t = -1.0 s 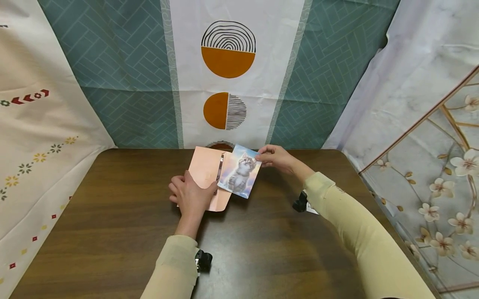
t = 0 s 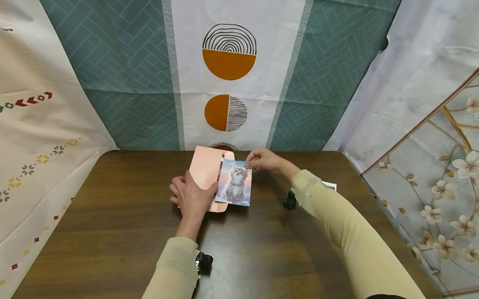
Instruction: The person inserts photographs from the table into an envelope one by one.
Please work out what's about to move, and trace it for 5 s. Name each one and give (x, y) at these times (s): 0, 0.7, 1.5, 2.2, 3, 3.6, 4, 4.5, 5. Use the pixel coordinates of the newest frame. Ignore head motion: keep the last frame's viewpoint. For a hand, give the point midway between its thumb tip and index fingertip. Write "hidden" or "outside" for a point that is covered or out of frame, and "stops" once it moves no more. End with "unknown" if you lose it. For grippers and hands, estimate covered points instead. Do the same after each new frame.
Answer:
kitten photograph: (234, 182) (232, 181) (227, 178) (226, 176) stops
right hand: (244, 165) (242, 163) (236, 161) (232, 158) (232, 159) (226, 157) (227, 161) stops

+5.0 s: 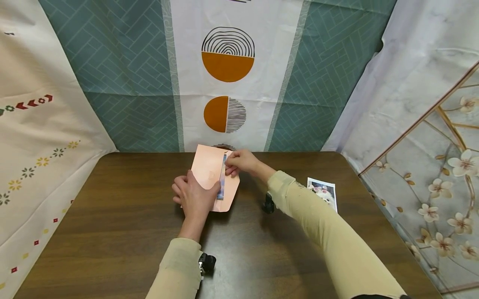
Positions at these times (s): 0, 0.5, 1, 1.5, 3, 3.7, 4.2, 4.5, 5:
right hand: (224, 164) (222, 163) (225, 163) (247, 158) (323, 175) (328, 187) stops

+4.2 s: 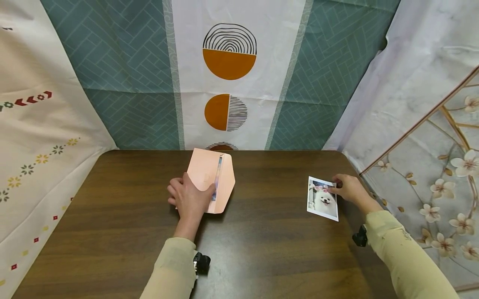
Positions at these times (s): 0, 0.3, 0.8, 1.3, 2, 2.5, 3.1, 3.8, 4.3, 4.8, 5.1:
white dog photograph: (323, 199) (321, 199) (321, 198) (313, 185) (291, 177) (260, 177) (240, 177) (236, 181) (234, 180) (230, 176) (228, 176)
right hand: (329, 186) (329, 186) (329, 185) (325, 173) (300, 164) (273, 161) (254, 161) (244, 166) (241, 165) (234, 161) (233, 161)

